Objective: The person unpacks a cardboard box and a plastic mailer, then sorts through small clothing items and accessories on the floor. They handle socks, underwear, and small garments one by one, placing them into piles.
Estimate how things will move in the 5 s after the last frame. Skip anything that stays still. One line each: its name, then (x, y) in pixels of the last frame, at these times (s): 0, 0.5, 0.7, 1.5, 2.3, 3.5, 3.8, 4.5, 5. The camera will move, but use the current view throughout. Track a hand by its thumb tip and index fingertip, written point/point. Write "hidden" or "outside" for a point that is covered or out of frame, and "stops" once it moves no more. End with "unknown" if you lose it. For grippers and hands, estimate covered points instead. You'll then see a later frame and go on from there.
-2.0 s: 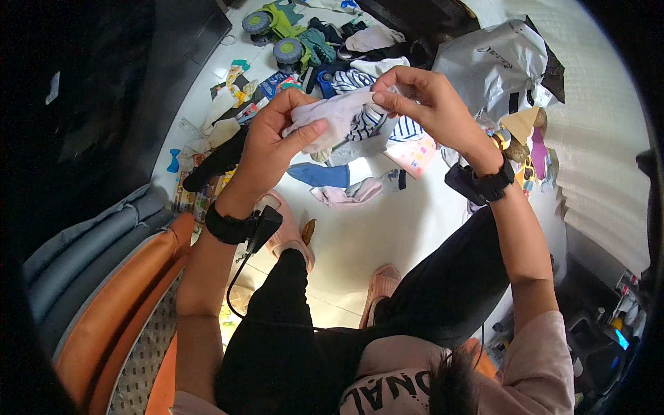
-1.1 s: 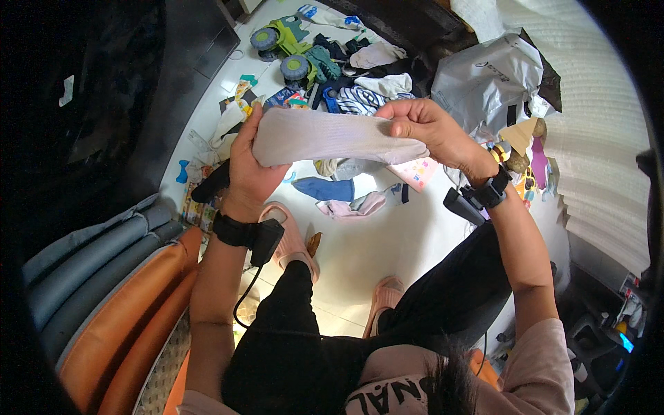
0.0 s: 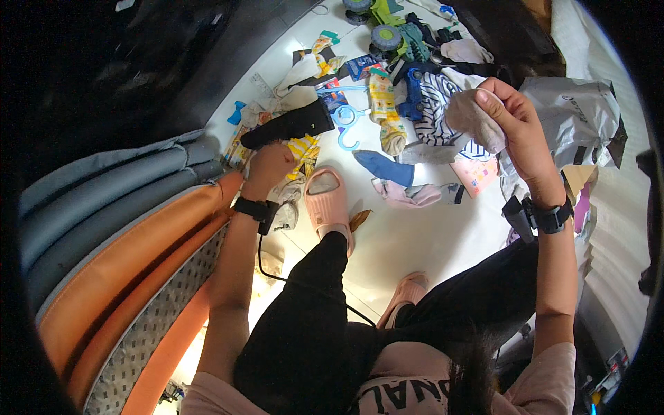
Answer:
pale lilac ankle sock: (475, 119) (455, 115) (456, 116) (474, 158) (490, 126) (468, 128) (451, 116) (467, 133) (441, 122)
pale lilac ankle sock: (282, 190) (275, 198) (301, 166) (431, 122) (449, 91) (419, 92) (382, 69) (460, 121) (437, 109)
left hand: (297, 165)/(287, 159) (289, 178)/(280, 173) (301, 151)/(293, 147) (417, 97)/(421, 89) (379, 118)/(389, 105) (408, 95)/(399, 89) (373, 68)/(353, 61) (459, 145)/(458, 117) (411, 86)/(420, 71)
right hand: (481, 91)/(476, 107) (465, 99)/(467, 113) (477, 103)/(485, 118) (463, 102)/(456, 109) (516, 66)/(507, 67) (486, 110)/(488, 87) (484, 111)/(483, 82) (473, 102)/(471, 85) (432, 125)/(435, 101)

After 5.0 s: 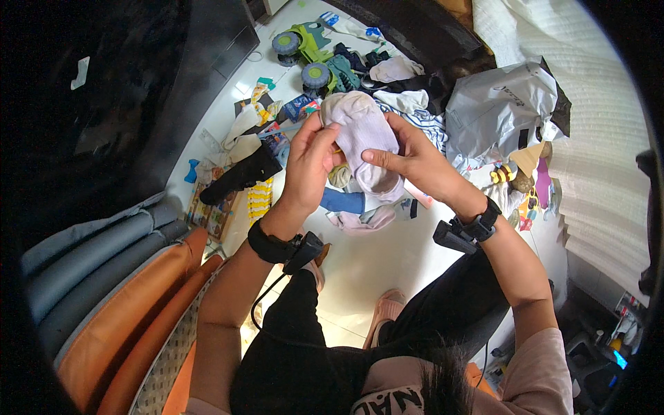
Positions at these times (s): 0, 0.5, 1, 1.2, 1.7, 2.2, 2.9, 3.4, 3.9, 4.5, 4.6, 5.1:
pale lilac ankle sock: (371, 150) (347, 147) (366, 180) (377, 172) (385, 166) (388, 177) (381, 160) (369, 156) (376, 163) (386, 160) (383, 159) (395, 145)
pale lilac ankle sock: (363, 140) (342, 144) (366, 180) (377, 172) (385, 166) (388, 177) (381, 160) (369, 156) (376, 163) (386, 160) (383, 159) (395, 145)
left hand: (337, 123)/(345, 106) (296, 115)/(313, 110) (355, 139)/(355, 139) (370, 154)/(365, 137) (363, 144)/(376, 141) (379, 167)/(376, 155) (364, 161)/(376, 153) (341, 142)/(361, 133) (371, 163)/(377, 142) (370, 169)/(384, 141) (372, 169)/(384, 140) (384, 166)/(367, 131)
right hand: (361, 156)/(363, 131) (372, 168)/(370, 149) (360, 166)/(361, 156) (370, 146)/(372, 138) (402, 146)/(392, 148) (386, 176)/(385, 155) (396, 160)/(389, 147) (386, 165)/(366, 153) (382, 174)/(377, 147) (392, 162)/(402, 152) (391, 162)/(402, 150) (393, 148)/(402, 145)

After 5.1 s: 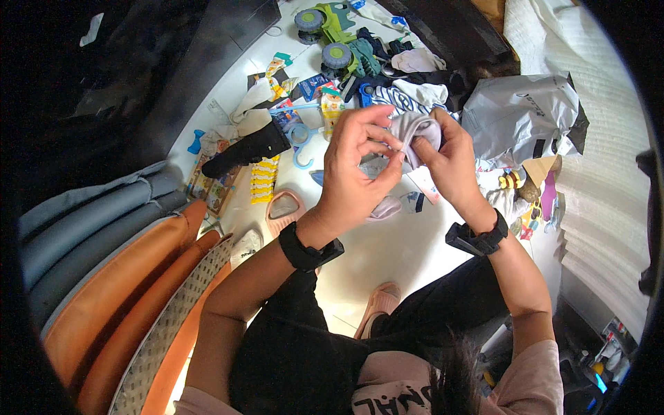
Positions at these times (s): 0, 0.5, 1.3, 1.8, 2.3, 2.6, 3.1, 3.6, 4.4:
pale lilac ankle sock: (415, 135) (410, 131) (419, 141) (405, 147) (385, 149) (381, 145) (337, 145) (332, 153) hidden
pale lilac ankle sock: (415, 135) (410, 131) (419, 141) (405, 147) (385, 149) (381, 145) (337, 145) (332, 153) hidden
pale lilac ankle sock: (418, 61) (418, 61) (418, 61) (418, 61) (418, 61) (418, 61) (418, 61) (418, 57) (482, 101)
left hand: (401, 155)/(389, 116) (397, 153)/(374, 125) (400, 172)/(393, 155) (405, 153)/(398, 145) (382, 149)/(381, 142) (371, 141)/(376, 145) (329, 145)/(325, 141) (320, 152)/(309, 142) (383, 127)/(383, 121)
right hand: (411, 138)/(421, 137) (404, 143)/(414, 124) (415, 149)/(415, 131) (402, 152)/(409, 138) (393, 143)/(389, 143) (393, 141)/(390, 135) (443, 88)/(441, 86) (420, 81)/(421, 68) (490, 89)/(485, 84)

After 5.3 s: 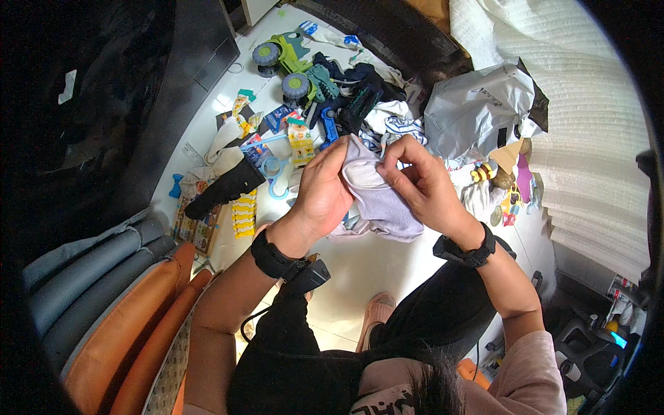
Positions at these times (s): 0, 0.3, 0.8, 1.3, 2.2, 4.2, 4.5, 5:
pale lilac ankle sock: (379, 192) (359, 182) (358, 170) (356, 207) (356, 187) (300, 186) (293, 188) (349, 273)
left hand: (338, 137)/(361, 139) (334, 136)/(356, 139) (317, 136)/(334, 138) (343, 201)/(342, 193) (317, 189)/(317, 174) (302, 183)/(291, 167) (295, 195)/(290, 181) (349, 282)/(347, 265)
right hand: (381, 171)/(386, 164) (380, 189)/(371, 182) (372, 211)/(375, 189) (380, 218)/(371, 193) (387, 190)/(395, 180) (422, 154)/(419, 154) stops

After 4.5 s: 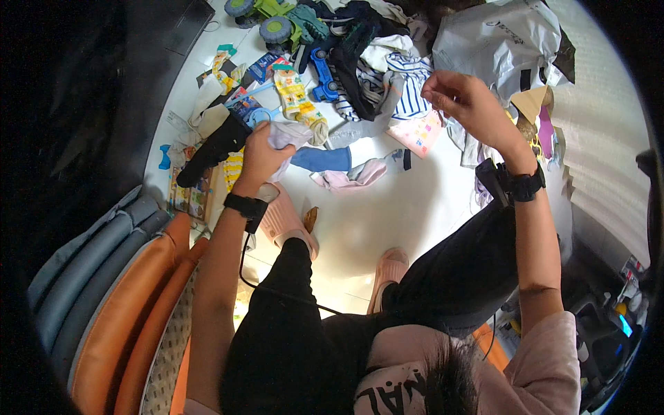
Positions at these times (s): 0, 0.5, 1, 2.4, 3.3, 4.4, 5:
pale lilac ankle sock: (287, 139) (355, 228) (346, 220) stops
blue and white striped garment: (399, 85) (399, 85) (399, 85) (390, 96) (358, 178) hidden hidden
white sock: (385, 50) (385, 50) (385, 50) (385, 50) (385, 50) (387, 53) (325, 101)
grey sock: (365, 127) (365, 127) (365, 127) (260, 83) (262, 90) stops
left hand: (291, 147)/(284, 132) (356, 239)/(354, 220) (354, 198)/(357, 183) (295, 130)/(278, 103) (334, 159)/(342, 132) (312, 132)/(314, 126) (300, 90)/(313, 85)
right hand: (427, 97)/(428, 98) (427, 94)/(426, 94) (439, 90)/(439, 91) (395, 112)/(396, 100) (390, 177)/(372, 124) (378, 88)/(375, 80) (368, 128)/(352, 80)

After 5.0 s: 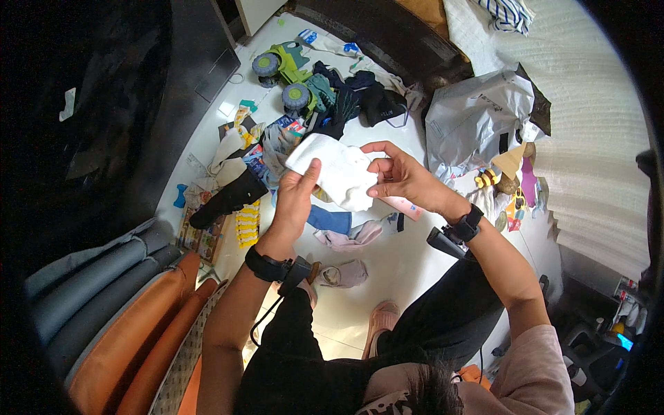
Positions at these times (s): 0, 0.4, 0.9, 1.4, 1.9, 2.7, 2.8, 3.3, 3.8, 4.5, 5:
white sock: (334, 169) (324, 168) (330, 175) (378, 181) (362, 185) hidden hidden hidden hidden hidden hidden
black sock with green markings: (338, 112) (338, 112) (338, 112) (338, 112) (313, 137) (301, 198) (305, 196) (315, 188) (310, 208) (367, 193) (353, 198)
left hand: (316, 158)/(326, 153) (280, 147)/(294, 140) (281, 157)/(292, 154) (315, 183)/(313, 168) (319, 196)/(317, 183) (358, 195)/(350, 196) (362, 193)/(356, 195) (364, 201)/(351, 200) (358, 200)/(345, 191) (381, 203)/(374, 171) (349, 192)/(349, 182)
right hand: (370, 196)/(359, 153) (376, 204)/(372, 186) (391, 187)/(388, 182) (398, 179)/(398, 158) (335, 154)/(331, 135) (358, 217)/(363, 189) (361, 210)/(366, 187) (378, 182)/(385, 182) (379, 184)/(373, 184) (391, 177)/(384, 161) (374, 205)/(372, 189)

